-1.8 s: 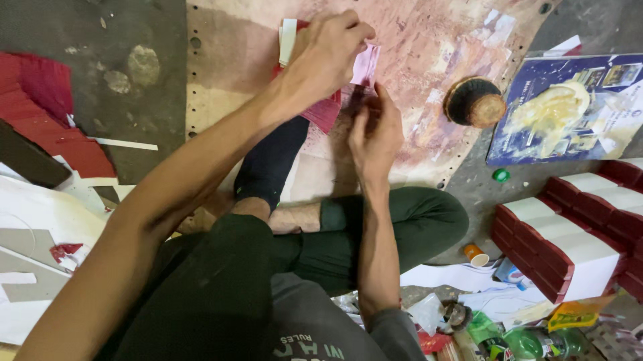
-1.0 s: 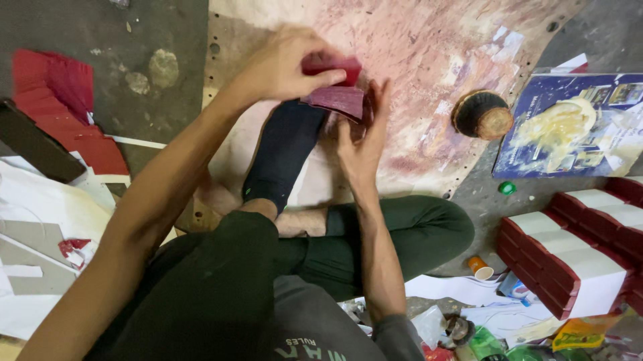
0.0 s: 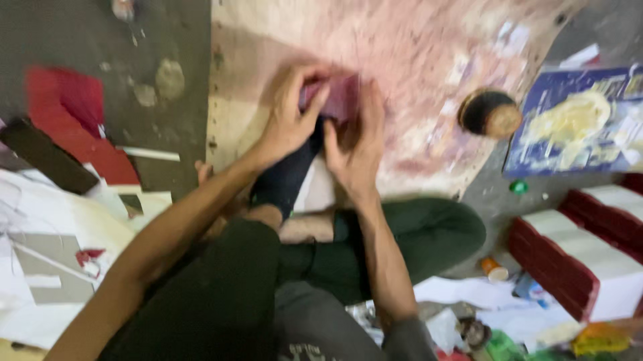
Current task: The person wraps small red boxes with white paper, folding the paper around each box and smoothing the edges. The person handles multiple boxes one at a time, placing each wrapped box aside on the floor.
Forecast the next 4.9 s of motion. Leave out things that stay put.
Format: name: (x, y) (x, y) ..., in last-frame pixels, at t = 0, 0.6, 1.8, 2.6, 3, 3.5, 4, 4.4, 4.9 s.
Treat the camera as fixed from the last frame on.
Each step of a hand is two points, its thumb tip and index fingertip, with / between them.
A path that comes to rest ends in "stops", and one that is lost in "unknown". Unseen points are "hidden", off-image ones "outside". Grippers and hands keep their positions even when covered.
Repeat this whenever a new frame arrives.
stack of glossy red printed wrappers with white tabs: (335, 95) (331, 88) (331, 94) (350, 94) (337, 89) stops
left hand: (326, 90)/(323, 72) (330, 86)/(321, 68) (328, 73)/(319, 70) (353, 66)/(343, 60) (342, 51)/(330, 43) (343, 50)/(327, 48) stops
right hand: (334, 123)/(374, 88) (339, 118)/(344, 92) (366, 85)/(365, 79) (499, 151)/(527, 144) (525, 157)/(560, 167) (386, 89)/(384, 52) (388, 100)/(384, 63) (384, 104)/(376, 74) (374, 83)/(389, 44)

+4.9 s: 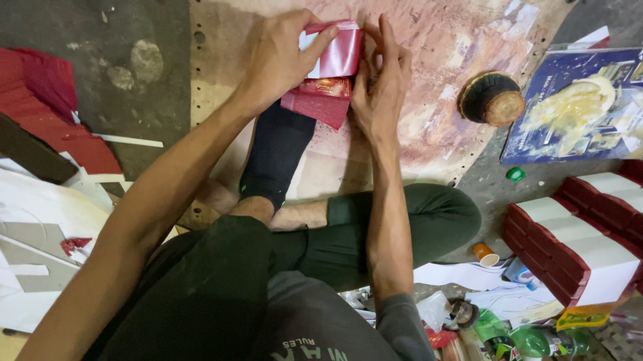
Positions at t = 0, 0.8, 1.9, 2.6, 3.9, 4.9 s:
stack of glossy red printed wrappers with white tabs: (328, 73) (326, 75) (313, 79) (328, 69) (326, 74) (325, 63)
left hand: (334, 30)/(317, 28) (333, 43)/(321, 30) (306, 70)/(308, 48) (318, 79)/(313, 54) (314, 87)/(314, 32) (321, 61)/(312, 26)
right hand: (369, 64)/(386, 20) (359, 75)/(384, 34) (320, 108)/(344, 80) (335, 84)/(401, 54) (334, 97)/(385, 56) (334, 95)/(345, 61)

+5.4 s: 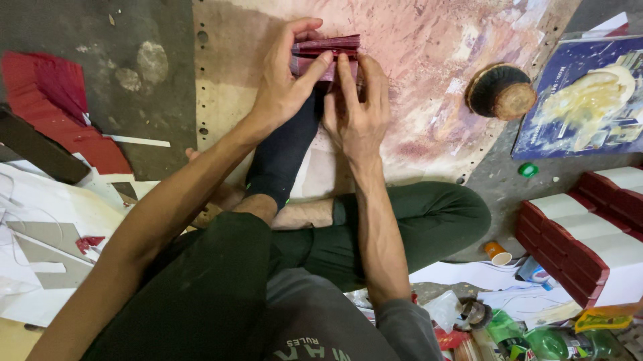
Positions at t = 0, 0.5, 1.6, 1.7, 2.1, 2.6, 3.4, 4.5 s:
stack of glossy red printed wrappers with white tabs: (327, 58) (327, 65) (321, 63) (320, 67) (326, 74) stops
left hand: (327, 55)/(317, 24) (328, 52)/(322, 45) (318, 21)/(302, 1) (319, 29)/(303, 0) (333, 60)/(347, 26) (353, 57)/(355, 27) (339, 49)/(347, 23) (341, 56)/(341, 24)
right hand: (336, 90)/(344, 56) (330, 88)/(342, 53) (310, 119)/(350, 71) (358, 117)/(406, 79) (500, 153)/(540, 150) (490, 112)/(506, 94) (359, 56)/(360, 14) (511, 151)/(546, 144)

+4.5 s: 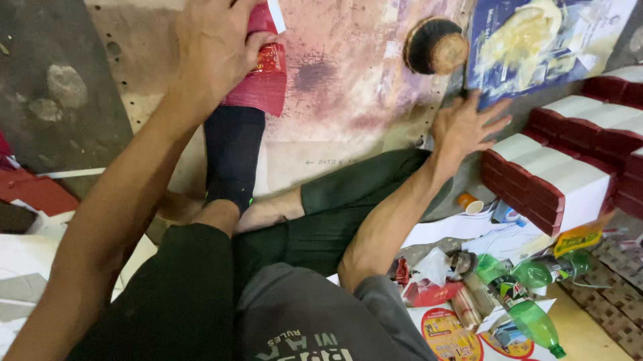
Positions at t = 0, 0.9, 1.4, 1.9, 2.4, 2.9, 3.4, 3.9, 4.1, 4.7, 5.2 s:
stack of glossy red printed wrappers with white tabs: (261, 58) (262, 55) (262, 55) (261, 57) (249, 49) (256, 61) (258, 66) (253, 39) (248, 33) (252, 35) (238, 73)
left hand: (267, 37)/(257, 4) (263, 37)/outside (267, 21)/outside (262, 6)/outside (244, 40)/outside (248, 60)/(239, 34) (240, 55)/(232, 33) (250, 48)/(232, 24) (252, 46)/(234, 22) (248, 47)/(230, 17) (229, 84)/(230, 50)
right hand: (463, 101)/(493, 88) (310, 53)/(283, 18) (305, 44)/(296, 12) (302, 57)/(283, 33) (276, 98)/(292, 35) (255, 88)/(317, 24) (262, 87)/(312, 21) (271, 59)/outside (253, 101)/(252, 38) (227, 118)/(240, 62) (254, 74)/(258, 32)

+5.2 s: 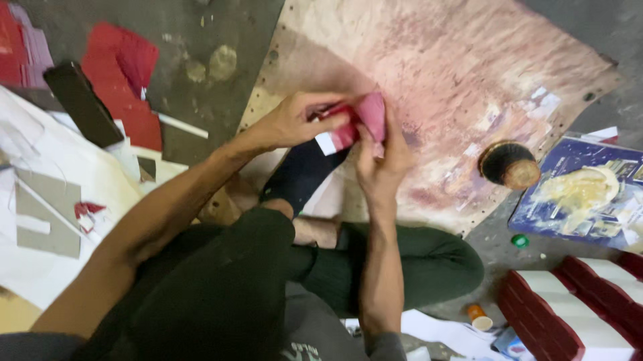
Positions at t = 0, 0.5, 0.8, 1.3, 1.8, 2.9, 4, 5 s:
stack of glossy red printed wrappers with white tabs: (354, 120) (346, 119) (342, 110) (213, 74) (209, 57) (347, 101) (344, 113) (275, 62)
left hand: (344, 125)/(356, 102) (337, 124)/(344, 119) (329, 126)/(336, 112) (207, 82)/(212, 73) (194, 70)/(183, 62) (337, 123)/(343, 84) (335, 119)/(343, 104) (250, 80)/(258, 58)
right hand: (365, 127)/(387, 101) (360, 124)/(397, 95) (368, 109)/(396, 78) (398, 111)/(448, 87) (374, 114)/(404, 84) (319, 132)/(371, 80) (361, 115)/(379, 91) (440, 113)/(486, 101)

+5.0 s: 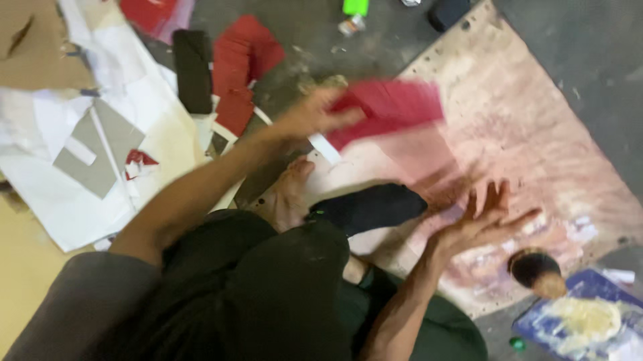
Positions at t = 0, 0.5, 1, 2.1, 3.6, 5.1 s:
stack of glossy red printed wrappers with white tabs: (380, 110) outside (209, 12) stops
fanned pile of dark red paper sheets: (241, 68) (241, 68) (237, 72) (224, 65) (235, 53) (468, 214)
left hand: (359, 119)/(370, 102) outside (206, 2)/outside (239, 92)/(221, 46) (247, 81)/(237, 59) (442, 185)/(466, 182)
right hand: (503, 208)/(539, 212) (337, 139)/(345, 116) (250, 60)/(265, 29) (230, 84)/(239, 53) (267, 96)/(281, 57) (479, 258)/(546, 277)

